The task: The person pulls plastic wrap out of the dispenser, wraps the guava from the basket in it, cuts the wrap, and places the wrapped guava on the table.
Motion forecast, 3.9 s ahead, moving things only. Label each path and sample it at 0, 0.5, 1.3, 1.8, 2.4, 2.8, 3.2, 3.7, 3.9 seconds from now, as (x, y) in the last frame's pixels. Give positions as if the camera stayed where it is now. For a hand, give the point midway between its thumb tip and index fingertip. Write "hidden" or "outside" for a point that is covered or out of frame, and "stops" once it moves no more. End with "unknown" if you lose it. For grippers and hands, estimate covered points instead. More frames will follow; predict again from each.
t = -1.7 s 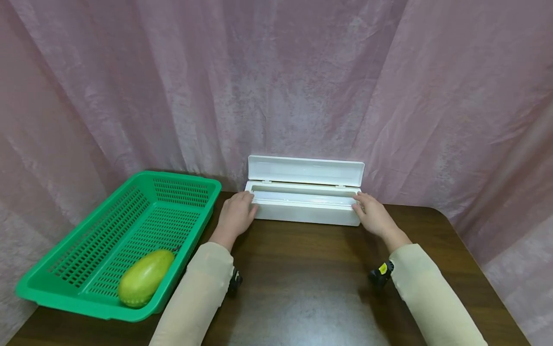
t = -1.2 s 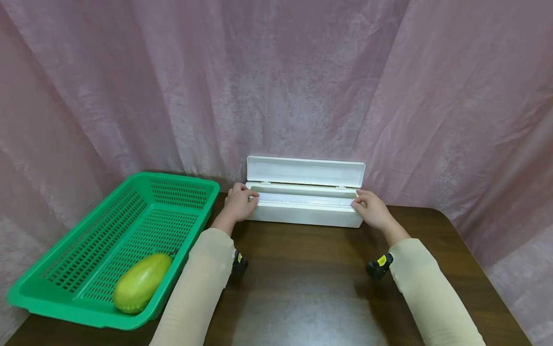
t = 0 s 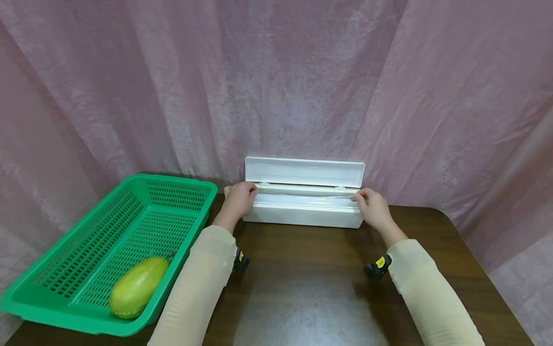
right hand: (352, 196) (347, 201) (354, 197) (355, 196) (357, 195) (358, 194) (359, 191) stops

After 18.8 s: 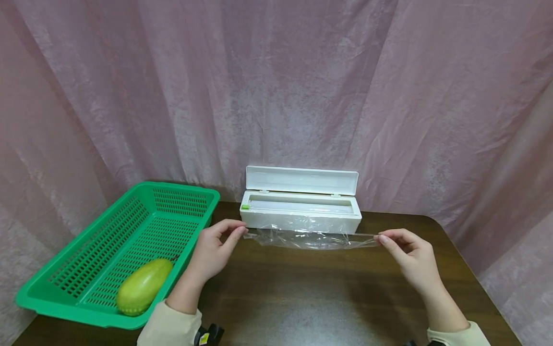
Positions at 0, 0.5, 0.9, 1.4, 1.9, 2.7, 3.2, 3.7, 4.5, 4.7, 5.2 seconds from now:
clear plastic wrap sheet: (307, 236) (307, 242) (305, 246) (304, 252) (303, 256) (303, 263) (303, 268) stops
left hand: (244, 228) (246, 236) (248, 245) (248, 254) (247, 261) (245, 278) (246, 285) (241, 278) (228, 256) (220, 251) (197, 247)
right hand: (378, 237) (373, 246) (371, 254) (366, 261) (363, 267) (358, 286) (355, 297) stops

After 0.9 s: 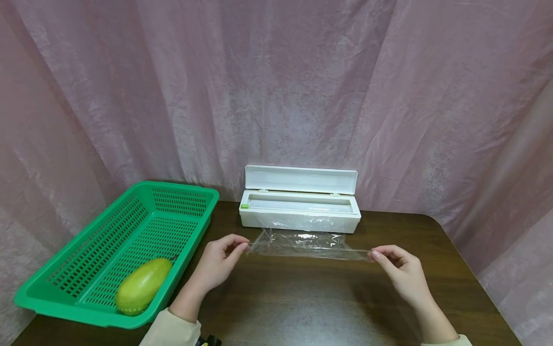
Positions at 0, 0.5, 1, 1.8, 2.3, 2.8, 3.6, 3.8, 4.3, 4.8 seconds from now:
clear plastic wrap sheet: (304, 245) (303, 251) (302, 255) (302, 262) (302, 267) stops
left hand: (247, 244) (247, 253) (247, 260) (245, 278) (246, 284) (241, 277) (227, 255) (220, 251) (197, 247) (177, 246)
right hand: (370, 252) (365, 260) (362, 266) (357, 285) (354, 296) stops

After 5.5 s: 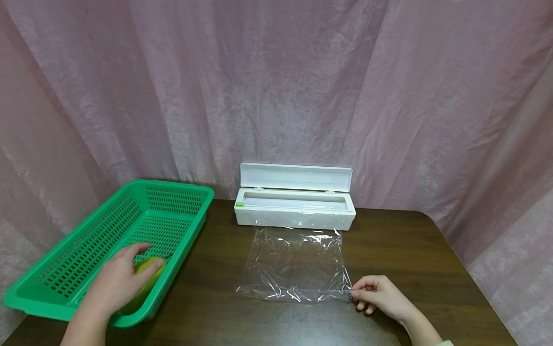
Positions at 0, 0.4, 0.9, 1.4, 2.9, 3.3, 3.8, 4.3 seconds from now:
green guava: (143, 280) (143, 280) (144, 278) (145, 275) (144, 256) (148, 251) (160, 244) (177, 241)
left hand: (157, 251) (153, 255) (148, 262) (146, 270) (145, 250) (150, 245) (161, 240) (175, 238)

